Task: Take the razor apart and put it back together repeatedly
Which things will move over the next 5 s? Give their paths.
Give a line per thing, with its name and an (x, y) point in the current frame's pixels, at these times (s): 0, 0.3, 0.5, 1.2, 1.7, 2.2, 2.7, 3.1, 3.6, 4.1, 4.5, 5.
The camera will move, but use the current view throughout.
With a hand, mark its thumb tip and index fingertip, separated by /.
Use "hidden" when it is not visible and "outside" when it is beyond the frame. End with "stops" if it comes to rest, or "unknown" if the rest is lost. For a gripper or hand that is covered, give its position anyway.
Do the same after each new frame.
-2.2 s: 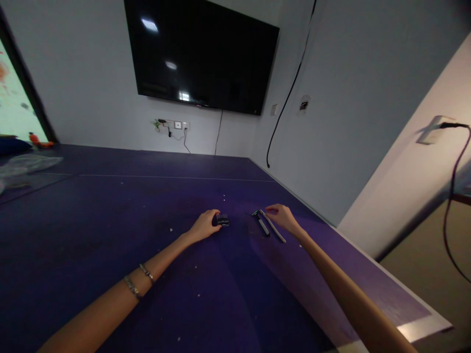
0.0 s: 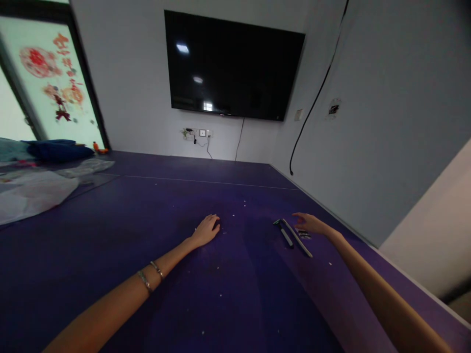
black and silver razor handle: (286, 235) (286, 235) (286, 235) (286, 235) (286, 235) (285, 234) (285, 232) (284, 232) (254, 221) (239, 227) (212, 227) (211, 229)
dark razor head: (277, 223) (277, 223) (277, 223) (277, 223) (277, 223) (276, 222) (276, 221) (275, 221) (245, 209) (233, 210) hidden hidden
left hand: (219, 225)/(220, 221) (207, 224)/(207, 220) (195, 224)/(195, 218) (191, 225)/(194, 220) (191, 225)/(193, 219) (191, 225)/(194, 219) (191, 224)/(193, 218) (201, 216)/(204, 215) (253, 218)/(250, 228) (239, 218)/(235, 228) (216, 221)/(210, 226) (216, 223)/(210, 227)
right hand: (295, 226)/(291, 215) (267, 226)/(261, 218) (252, 232)/(249, 222) (250, 234)/(248, 226) (251, 234)/(248, 226) (276, 224)/(273, 220) (288, 239)/(288, 240) (287, 238)/(286, 240) (259, 229)/(257, 232) (249, 230)/(252, 233) (282, 229)/(283, 237) (293, 233)/(295, 238)

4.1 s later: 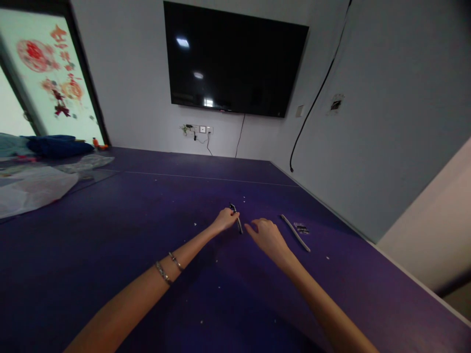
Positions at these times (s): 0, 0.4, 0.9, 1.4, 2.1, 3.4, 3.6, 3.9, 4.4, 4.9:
black and silver razor handle: (238, 222) (212, 222) stops
white toothbrush: (296, 233) (296, 233) (293, 233) (294, 232) (243, 225) (228, 226) stops
pack of razor cartridges: (302, 228) (302, 228) (302, 228) (302, 228) (302, 228) (302, 228) (302, 228) (301, 228) (284, 224) (247, 222)
dark razor head: (233, 206) hidden hidden hidden (213, 211) stops
left hand: (238, 213)/(234, 223) (216, 216)/(210, 221) (216, 219)/(210, 222) (215, 221)/(210, 224) (212, 214)/(209, 223) (216, 222)/(210, 228) (217, 220)/(210, 227) (214, 218)/(210, 226) stops
right hand: (249, 225)/(251, 229) (281, 225)/(282, 232) (292, 228)/(294, 233) (294, 233)/(298, 238) (242, 225)/(244, 229) (284, 225)/(277, 217) (305, 233)/(295, 222) (309, 235)/(298, 226) (291, 229)/(283, 217) (253, 226)/(246, 215)

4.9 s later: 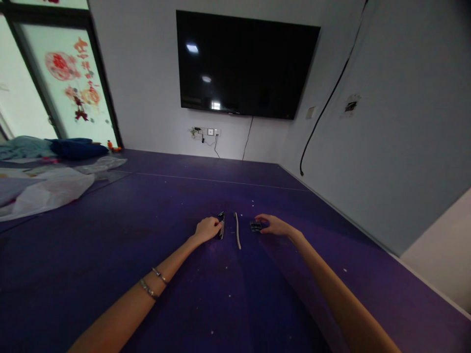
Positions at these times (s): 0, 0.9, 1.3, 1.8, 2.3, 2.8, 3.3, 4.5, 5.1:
left hand: (222, 223)/(219, 229) (219, 219)/(216, 226) (190, 208)/(190, 212) (193, 213)/(191, 208) (192, 214)/(191, 210) (192, 214)/(191, 210) (192, 214)/(191, 210) (228, 221)/(219, 221) (227, 215)/(224, 222)
right hand: (263, 232)/(255, 220) (260, 228)/(253, 215) (281, 226)/(277, 220) (268, 223)/(264, 216) (283, 227)/(282, 222) stops

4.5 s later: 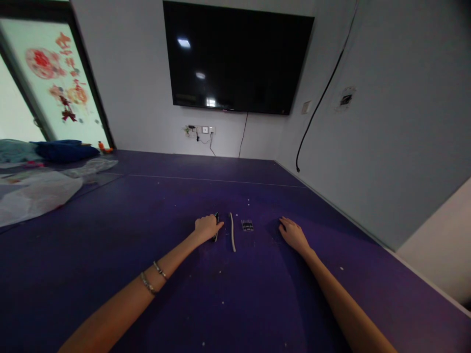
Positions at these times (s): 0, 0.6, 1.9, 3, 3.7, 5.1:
black and silver razor handle: (217, 228) (219, 224) (213, 222) (212, 219) (225, 224) (219, 216)
dark razor head: (217, 216) (218, 213) (216, 214) (215, 210) (229, 211) hidden
left hand: (223, 222)/(214, 223) (221, 216)/(219, 223) (213, 211)/(216, 219) (213, 209)/(212, 220) (227, 217)/(224, 233) (221, 208)/(221, 223)
right hand: (281, 226)/(279, 220) (281, 226)/(279, 220) (281, 226)/(279, 220) (281, 226)/(279, 220) (238, 213)/(235, 211) (230, 216)/(227, 219)

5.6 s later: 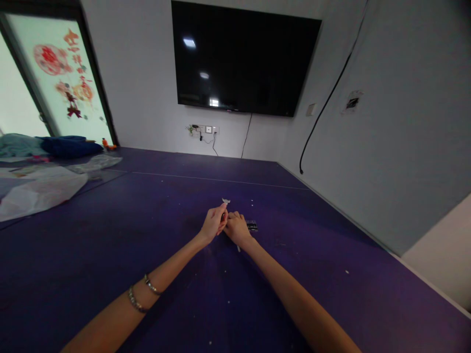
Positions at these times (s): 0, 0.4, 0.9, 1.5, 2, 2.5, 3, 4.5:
black and silver razor handle: (223, 213) (224, 217) (226, 220) (231, 213) (232, 219) (233, 220) (233, 225) (236, 224)
white toothbrush: (238, 245) (239, 233) (240, 221) (265, 197) (261, 203) (261, 202) (260, 207) (265, 207)
left hand: (226, 204)/(225, 220) (229, 206)/(227, 222) (231, 213)/(234, 220) (238, 216)/(234, 214) (239, 223)/(234, 222) (240, 224)/(236, 223) (242, 227)/(237, 225) (244, 228)/(239, 226)
right hand: (223, 224)/(225, 224) (234, 228)/(234, 220) (240, 230)/(237, 219) (274, 209)/(269, 206) (271, 215)/(265, 214) (271, 215)/(266, 214) (273, 217)/(268, 216) (273, 220)/(266, 217)

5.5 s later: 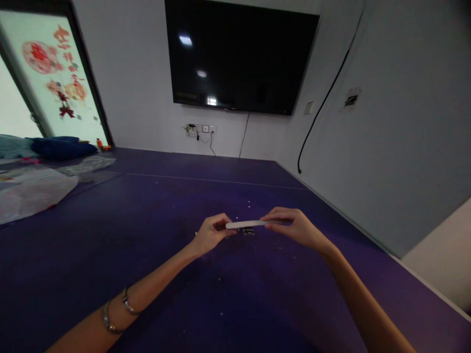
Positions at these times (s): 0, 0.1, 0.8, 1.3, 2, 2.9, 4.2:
black and silver razor handle: (228, 229) (229, 229) (229, 227) (228, 229) (228, 228) (226, 229) (226, 220)
white toothbrush: (250, 224) (253, 219) (257, 220) (253, 224) (256, 225) (266, 196) (249, 232)
left hand: (238, 233)/(232, 230) (237, 233)/(232, 231) (237, 232)/(231, 230) (238, 234)/(233, 231) (237, 233)/(232, 230) (234, 227)/(230, 228) (229, 219)/(232, 220)
right hand: (268, 224)/(261, 221) (269, 223)/(262, 220) (272, 224)/(265, 220) (270, 226)/(263, 222) (273, 226)/(266, 222) (278, 208)/(272, 203) (249, 242)/(245, 248)

